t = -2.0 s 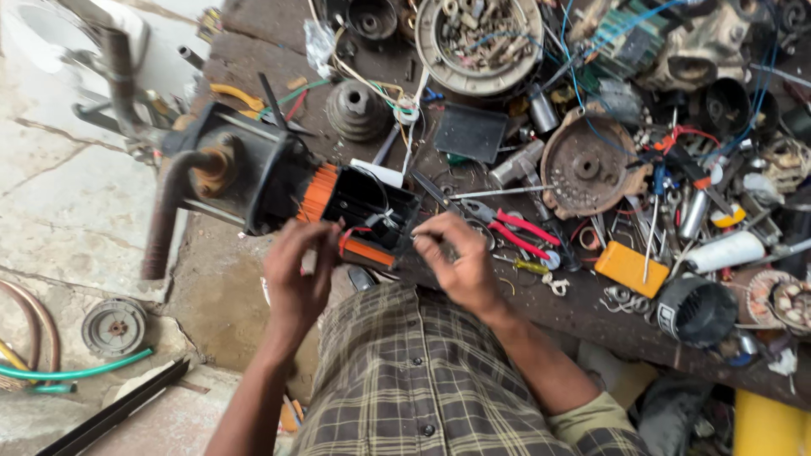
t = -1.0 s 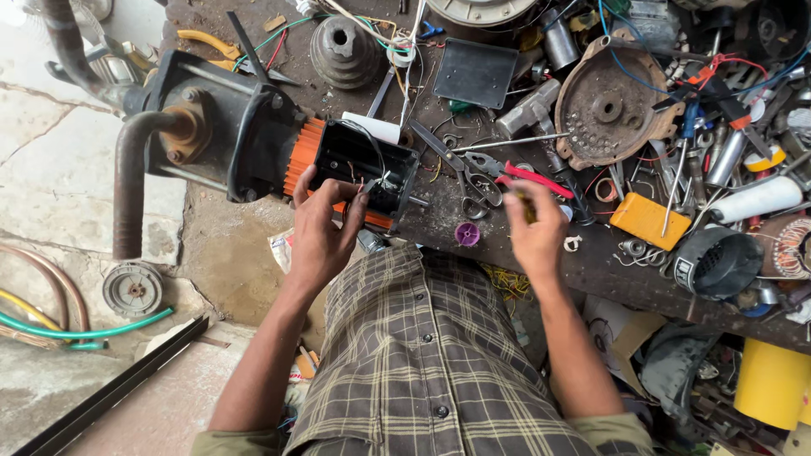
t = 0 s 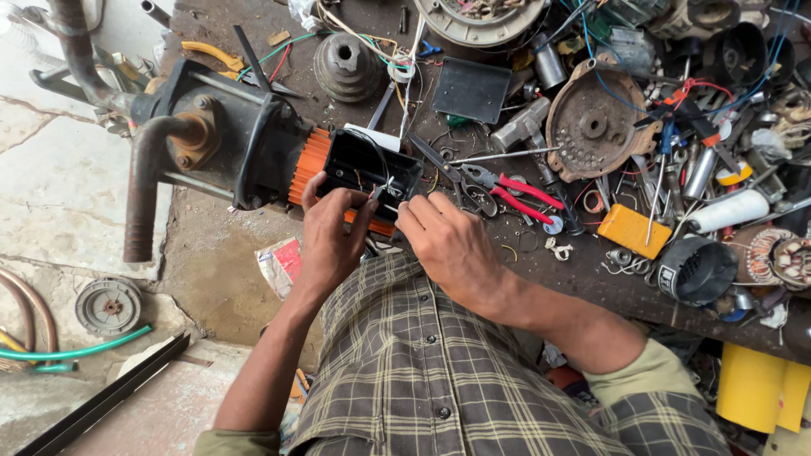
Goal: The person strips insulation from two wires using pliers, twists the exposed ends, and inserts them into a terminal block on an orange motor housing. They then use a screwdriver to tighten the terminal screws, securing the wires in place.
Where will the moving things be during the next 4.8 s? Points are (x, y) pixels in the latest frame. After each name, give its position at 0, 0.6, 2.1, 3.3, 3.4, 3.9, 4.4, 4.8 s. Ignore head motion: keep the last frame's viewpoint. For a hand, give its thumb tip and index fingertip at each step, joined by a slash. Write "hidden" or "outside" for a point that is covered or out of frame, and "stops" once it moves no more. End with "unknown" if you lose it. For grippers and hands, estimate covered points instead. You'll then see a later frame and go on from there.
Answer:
yellow-handled screwdriver: (400, 213) (415, 203) (409, 203) (443, 181) (438, 182) (412, 201) (395, 224) (451, 226)
right hand: (412, 223)/(406, 207) (415, 215)/(409, 190) (408, 211)/(423, 192) (436, 185)/(425, 167) (424, 186)/(422, 169) (389, 210)/(393, 184) (386, 208)/(384, 196) (440, 214)/(450, 207)

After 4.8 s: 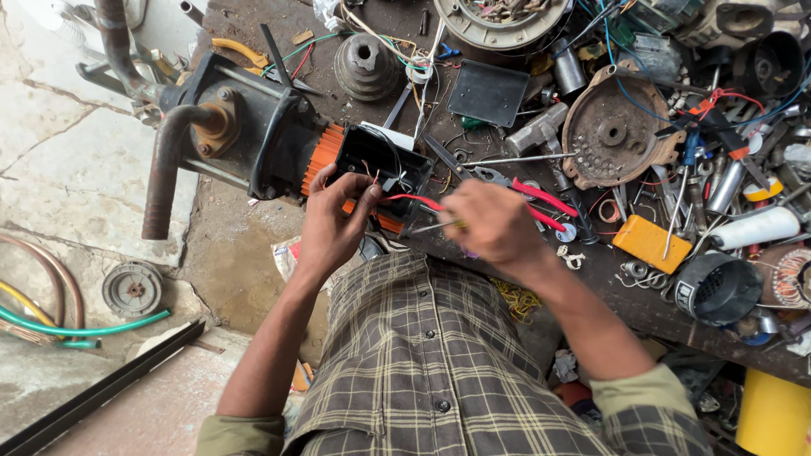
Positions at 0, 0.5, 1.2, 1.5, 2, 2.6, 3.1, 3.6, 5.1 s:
yellow-handled screwdriver: (451, 224) (435, 205) (422, 188) (423, 184) (425, 186) (423, 187) stops
short red wire: (414, 199) (515, 95) stops
black wire with stripped end: (365, 166) (365, 166) (343, 180) (371, 198) (378, 180) (375, 184) (378, 184) (378, 182) (381, 174)
left hand: (378, 187)/(376, 189) (381, 191)/(380, 191) (338, 183)/(336, 181) (395, 231)/(398, 222) (378, 197)/(376, 187) (370, 188)/(369, 180) (372, 190)/(368, 183) (379, 190)/(372, 182) (376, 190)/(378, 183)
right hand: (443, 213)/(454, 206) (422, 210)/(414, 177) (395, 202)/(390, 166) stops

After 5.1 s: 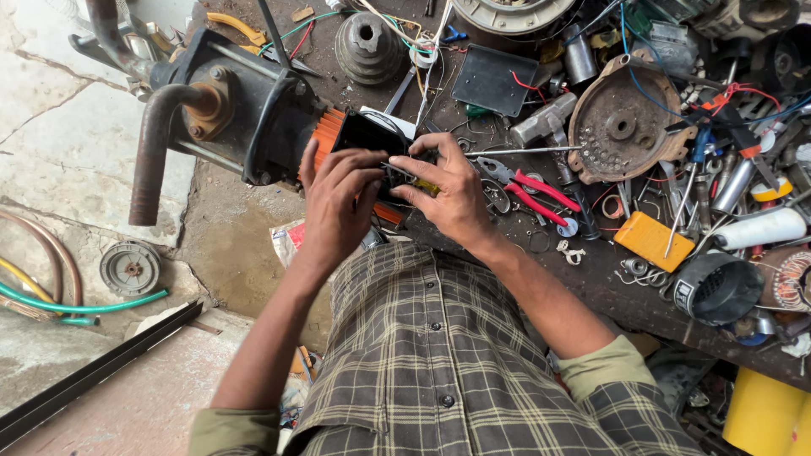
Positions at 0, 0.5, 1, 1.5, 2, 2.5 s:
yellow-handled screwdriver: (424, 185) (444, 182) (437, 180) (417, 182) (403, 182) (404, 183)
right hand: (396, 196)/(395, 160) (429, 192)/(433, 168) (433, 194)/(431, 176) (415, 198)/(438, 188) (423, 200)/(424, 183) (421, 199)/(431, 193)

